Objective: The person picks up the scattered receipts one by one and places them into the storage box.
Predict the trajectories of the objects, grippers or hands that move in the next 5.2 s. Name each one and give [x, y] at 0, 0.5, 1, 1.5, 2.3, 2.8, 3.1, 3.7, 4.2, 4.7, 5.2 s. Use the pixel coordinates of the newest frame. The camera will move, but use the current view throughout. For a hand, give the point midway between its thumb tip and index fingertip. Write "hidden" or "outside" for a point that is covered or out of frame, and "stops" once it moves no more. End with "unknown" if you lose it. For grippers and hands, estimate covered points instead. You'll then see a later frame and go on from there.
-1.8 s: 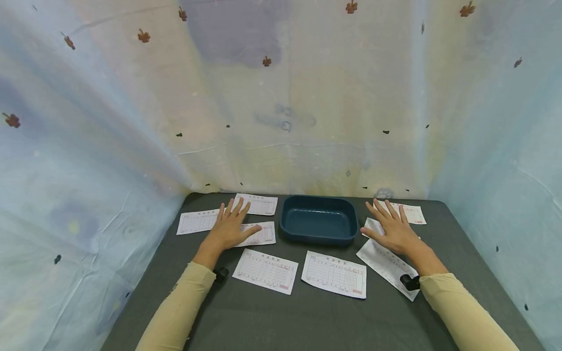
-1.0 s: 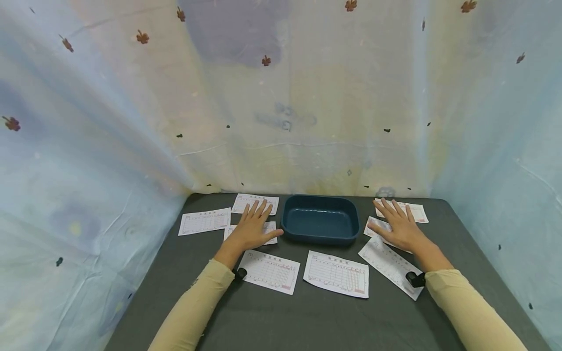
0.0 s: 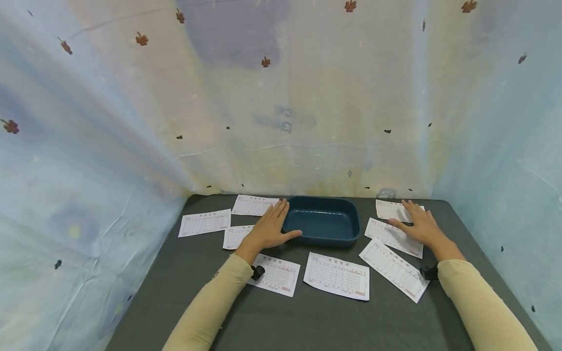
white paper receipt: [397, 212] [397, 212] [397, 212] [404, 214] [398, 217] [393, 212] [389, 208] [386, 203] [378, 197] [359, 203] [342, 208]
right hand: [395, 211] [409, 213] [423, 218] [419, 220] [424, 221] [423, 215] [417, 212] [413, 208] [405, 205] [385, 207] [368, 209]

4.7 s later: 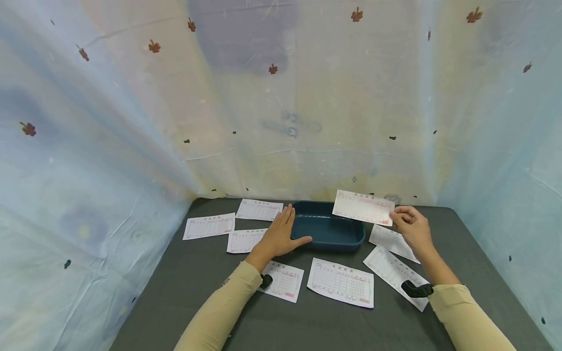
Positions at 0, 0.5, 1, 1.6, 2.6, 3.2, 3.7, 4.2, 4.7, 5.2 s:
white paper receipt: [364, 208] [347, 213] [335, 216] [329, 218] [327, 223] [321, 230] stops
right hand: [390, 213] [372, 215] [359, 216] [351, 217] [347, 220] [349, 220] [354, 222] [373, 226] [390, 235] [403, 239]

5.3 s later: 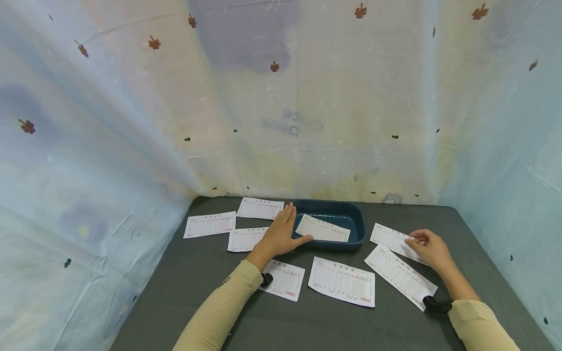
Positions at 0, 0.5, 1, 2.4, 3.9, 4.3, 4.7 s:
white paper receipt: [397, 242] [397, 242] [403, 245] [404, 241] [394, 214] [382, 213] [368, 214]
right hand: [408, 240] [417, 243] [421, 247] [432, 246] [414, 225] [401, 222] [388, 221]

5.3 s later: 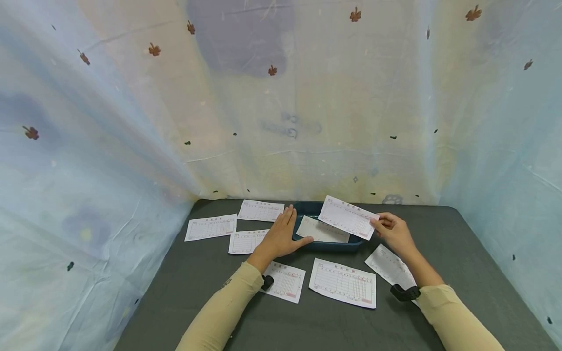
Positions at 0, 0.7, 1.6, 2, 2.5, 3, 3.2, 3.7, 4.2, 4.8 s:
white paper receipt: [349, 217] [336, 220] [328, 227] [327, 228] stops
right hand: [369, 221] [355, 220] [347, 223] [347, 224] [352, 222] [369, 228] [376, 233] [393, 249] [402, 259] [414, 275]

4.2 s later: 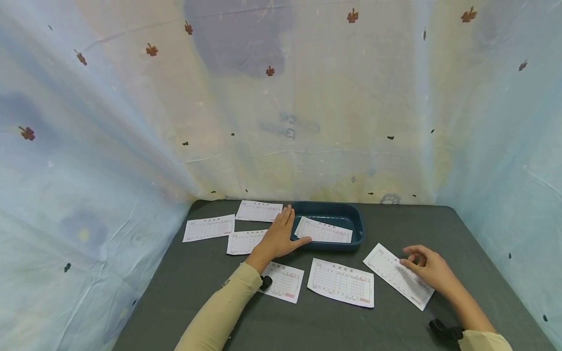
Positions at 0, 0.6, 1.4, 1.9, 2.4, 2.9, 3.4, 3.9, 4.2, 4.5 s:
white paper receipt: [399, 276] [399, 276] [398, 280] [397, 280] [394, 269] [396, 251] [395, 233] [386, 219] [378, 217] [369, 217]
right hand: [400, 259] [411, 274] [414, 282] [415, 279] [410, 270] [413, 249] [414, 232] [407, 221] [398, 218] [387, 217]

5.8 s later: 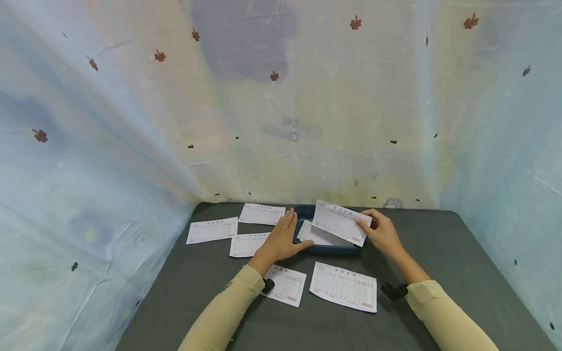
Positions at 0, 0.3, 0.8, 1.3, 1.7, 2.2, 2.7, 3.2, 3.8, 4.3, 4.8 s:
white paper receipt: [342, 222] [336, 224] [332, 226] [329, 229] [329, 230] [328, 231] stops
right hand: [355, 219] [350, 221] [345, 222] [341, 224] [340, 223] [342, 223] [347, 221] [354, 227] [369, 238] [373, 260] [368, 276]

